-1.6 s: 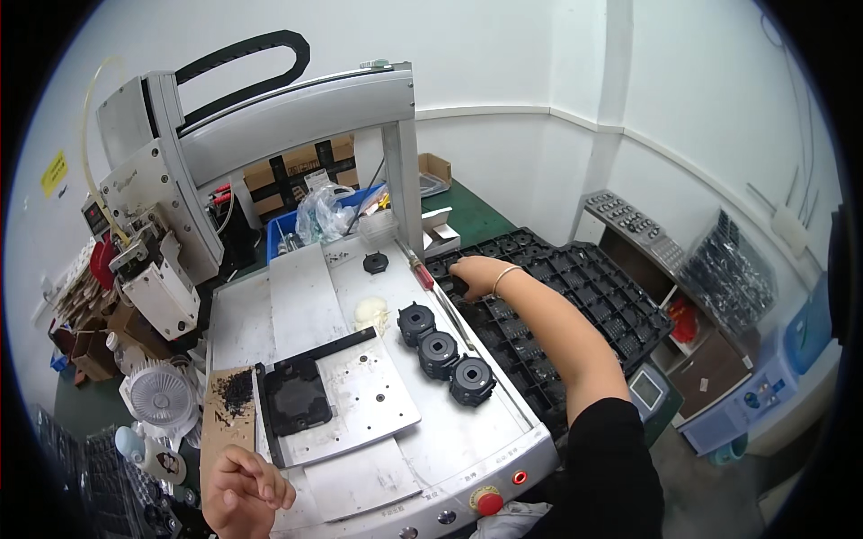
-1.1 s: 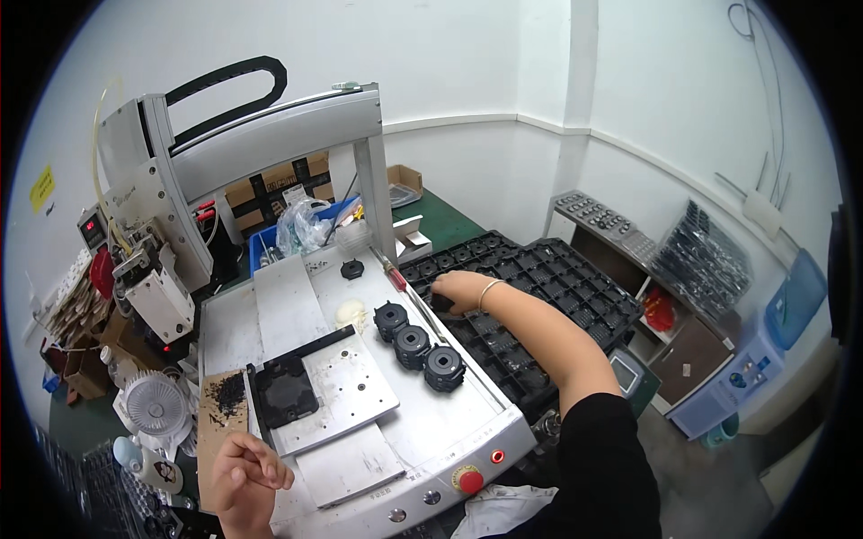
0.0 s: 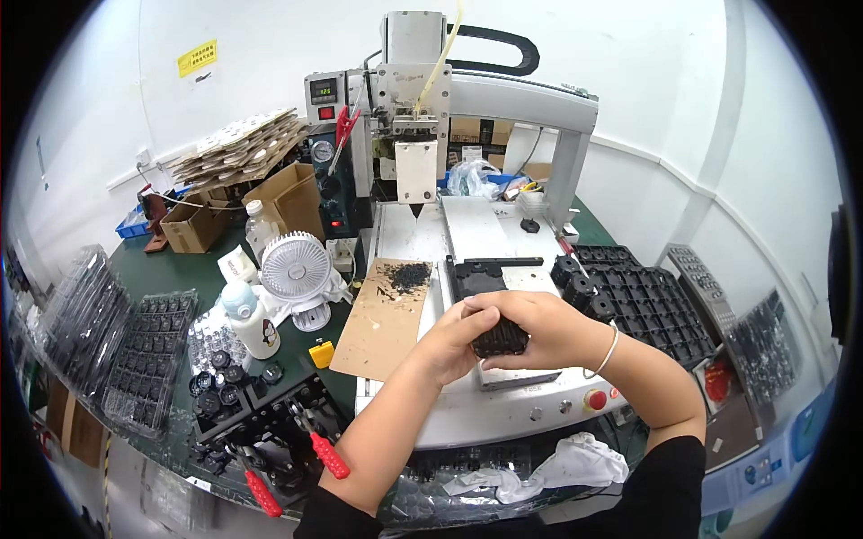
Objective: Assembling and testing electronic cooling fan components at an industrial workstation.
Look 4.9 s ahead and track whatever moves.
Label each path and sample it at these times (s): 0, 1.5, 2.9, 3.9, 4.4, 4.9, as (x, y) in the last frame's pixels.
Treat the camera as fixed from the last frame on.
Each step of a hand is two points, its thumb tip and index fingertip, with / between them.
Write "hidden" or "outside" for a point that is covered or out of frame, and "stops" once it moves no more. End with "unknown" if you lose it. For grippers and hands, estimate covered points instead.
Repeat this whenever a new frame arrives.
stack of black round housings: (499, 337) (501, 333) (616, 354) (613, 343) (608, 333) (598, 322)
left hand: (485, 304)/(510, 296) (502, 324)/(518, 304) (490, 309)/(508, 292) unknown
right hand: (490, 363)/(472, 304) (492, 358)/(487, 300) (624, 369)/(606, 341) (606, 346)/(624, 322) (595, 342)/(617, 323) (586, 329)/(610, 312)

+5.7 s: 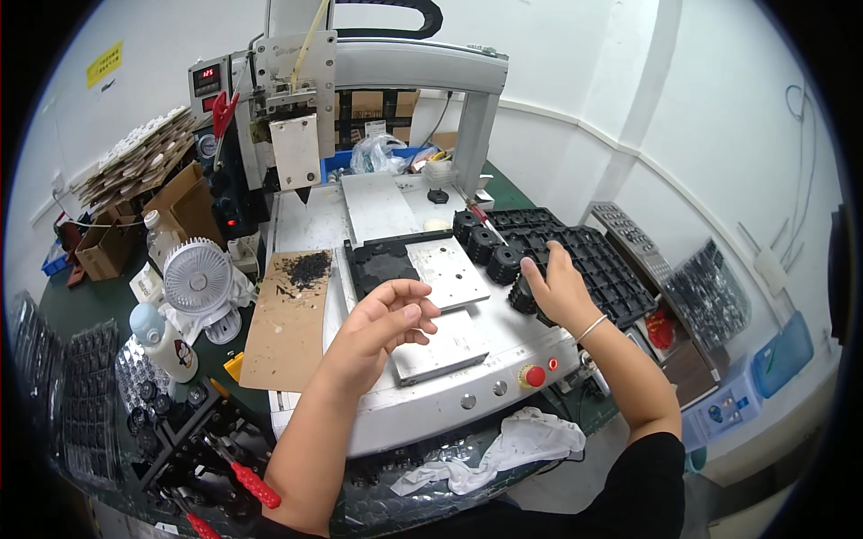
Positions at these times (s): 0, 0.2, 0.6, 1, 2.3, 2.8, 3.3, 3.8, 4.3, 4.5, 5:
black plastic compartment tray: (589, 272) (589, 272) (589, 272) (589, 272) (577, 279) (562, 257) (571, 264) (636, 273) (633, 224) (624, 231) (618, 294)
left hand: (416, 309)/(427, 290) (442, 326)/(447, 307) (447, 323)/(452, 304) (413, 309)/(451, 296) (401, 306)/(437, 295) (393, 320)/(410, 303) (358, 312)/(378, 293) (372, 312)/(393, 293) (381, 311)/(400, 296) (392, 314)/(404, 295) (419, 330)/(413, 303)
right hand: (528, 262)/(559, 238) (535, 264)/(518, 228) (417, 369)/(407, 275) (464, 349)/(460, 303) (611, 331)/(603, 321) (605, 319)/(603, 304) (615, 294)/(611, 291) (683, 291)/(683, 288) (684, 261)/(685, 259) (663, 285)/(666, 282) (648, 355)/(644, 356)

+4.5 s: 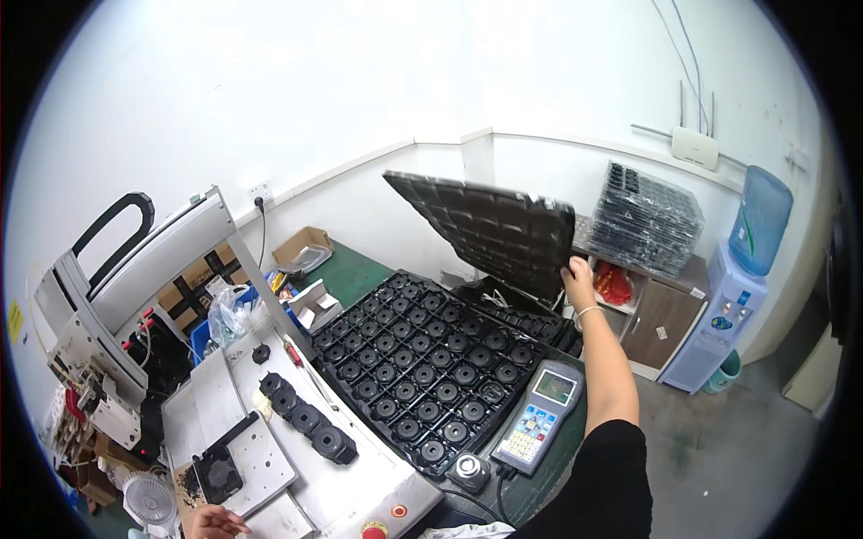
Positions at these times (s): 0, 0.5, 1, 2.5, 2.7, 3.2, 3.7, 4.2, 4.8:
black plastic compartment tray: (492, 232) (532, 290) (532, 290) (532, 290) (532, 290) (532, 290) hidden hidden hidden
cardboard sheet with black scraps: (186, 490) (186, 490) (186, 490) (186, 490) (186, 490) (186, 490) (186, 490) (186, 490) (210, 515)
left hand: (201, 538)/(218, 510) outside/(232, 510) outside/(245, 516) unknown
right hand: (563, 268)/(565, 261) (598, 333)/(595, 335) (630, 401)/(628, 403) outside outside outside outside outside outside

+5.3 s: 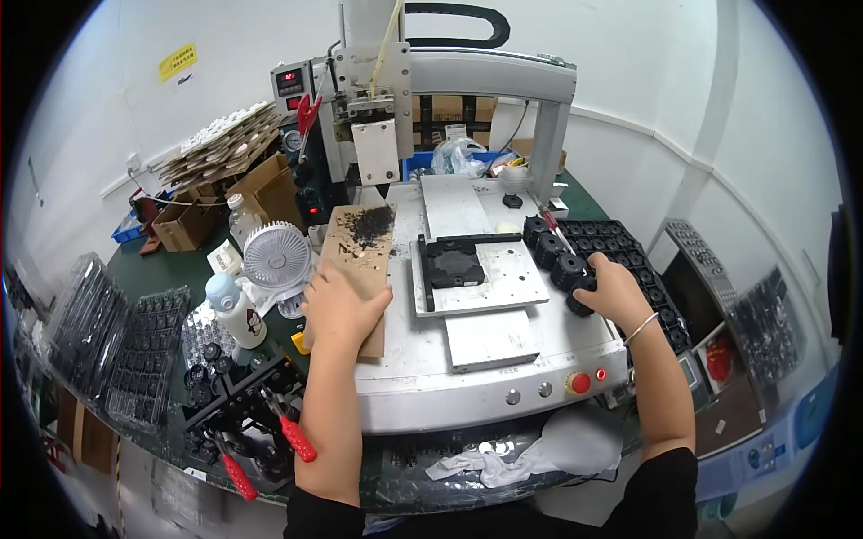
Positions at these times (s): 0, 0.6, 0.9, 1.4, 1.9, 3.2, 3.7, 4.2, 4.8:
cardboard sheet with black scraps: (353, 276) (373, 302) (373, 302) (373, 305) (370, 285) (346, 277) (369, 303) stops
black round housing: (584, 286) (448, 260) (450, 264) (450, 232) stops
black round housing: hidden hidden hidden hidden hidden (581, 290) (581, 299) (575, 301) (537, 195)
left hand: (384, 294)/(322, 261) (404, 316)/(347, 282) (405, 315)/(349, 280) (405, 320)/(344, 282) (400, 304)/(337, 266) (381, 293)/(321, 271) (398, 321)/(343, 288) (397, 319)/(344, 291) (401, 314)/(344, 288)
right hand: (584, 294)/(593, 268) (441, 262)/(457, 246) (452, 284)/(448, 249) (514, 436)/(509, 392) (499, 438)/(515, 399) (607, 364)/(616, 332) (580, 295)/(599, 266) (564, 326)/(571, 304) (545, 185)/(541, 193)

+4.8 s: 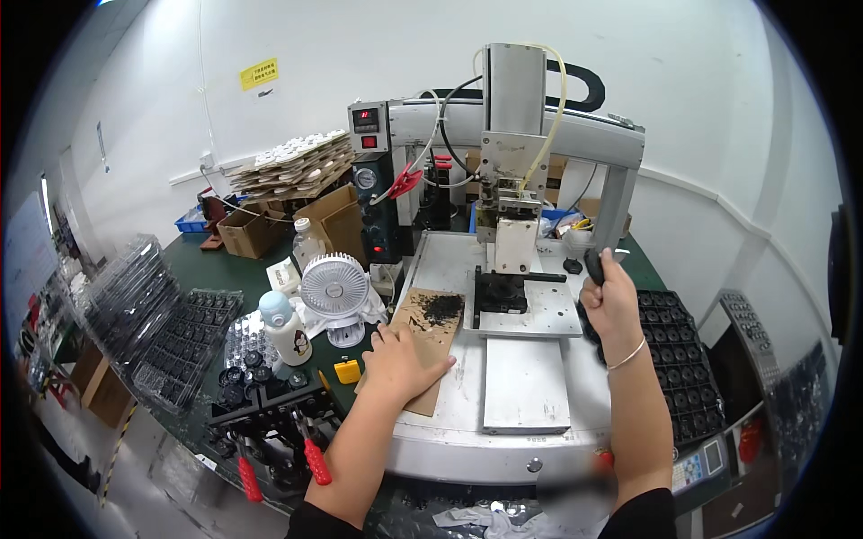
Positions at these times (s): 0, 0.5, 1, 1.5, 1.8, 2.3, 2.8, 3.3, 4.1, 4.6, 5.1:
cardboard sheet with black scraps: (418, 348) (414, 350) (416, 348) (406, 351) (406, 351) (406, 351) (406, 351) (406, 351) (417, 350) (414, 346) (401, 325)
black round housing: (502, 290) (502, 290) (502, 290) (510, 321) (481, 372) (409, 479) (385, 505) (373, 502) hidden hidden hidden
black round housing: (593, 265) (566, 289) (563, 292) (555, 289) (541, 300) (495, 321) stops
white cloth rag: (506, 519) (506, 519) (506, 519) (506, 519) (506, 519) (506, 519) (506, 519) (557, 512) (565, 514) stops
left hand: (444, 365)/(393, 330) (438, 356)/(396, 325) (427, 345)/(399, 320) (510, 336)/(483, 311) (508, 314)/(475, 274) (416, 490)/(368, 440) (398, 522)/(359, 478) (381, 523)/(367, 489) (440, 369)/(390, 324) (438, 354)/(381, 312) (428, 336)/(366, 312)
right hand: (602, 255)/(597, 263) (574, 288)/(576, 285) (573, 290)/(571, 281) (558, 292)/(561, 273) (537, 304)/(539, 277) (499, 337)/(497, 307) (535, 418)/(533, 368) (573, 512)/(569, 490) (533, 499)/(540, 468) (607, 481)/(632, 445) (606, 481)/(632, 450)

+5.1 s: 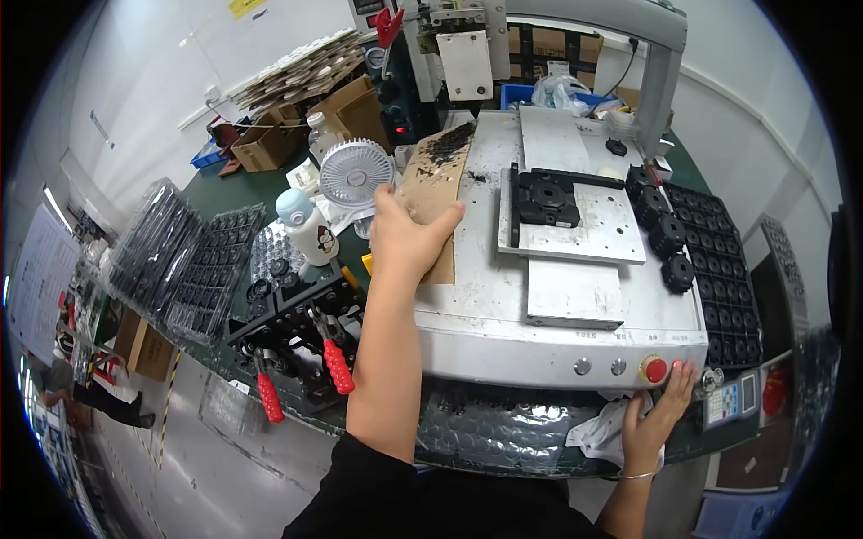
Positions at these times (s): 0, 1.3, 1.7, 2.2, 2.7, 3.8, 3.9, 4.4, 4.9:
cardboard sheet with black scraps: (429, 199) (434, 246) stops
black round housing: hidden (393, 422) (452, 444) (459, 447) (456, 441) (454, 456) (453, 455) (454, 453) (456, 444)
small dark round insert: hidden hidden (474, 452) (479, 450) (480, 450) (455, 454) (455, 453) (458, 453) (482, 448)
left hand: (460, 210)/(388, 191) (409, 433)/(380, 394) (468, 464)/(436, 416) (480, 472)/(444, 422) (472, 471)/(419, 399) (453, 427)/(483, 443) (453, 428)/(482, 442) (451, 429)/(479, 442) (449, 422)/(481, 427)
right hand: (649, 396)/(680, 363) (542, 417)/(544, 409) (486, 460)/(484, 449) (484, 453)/(484, 444) (486, 449)/(486, 439) (463, 458)/(467, 450) (463, 458)/(467, 450) (463, 460)/(470, 450) (487, 440)/(509, 428)

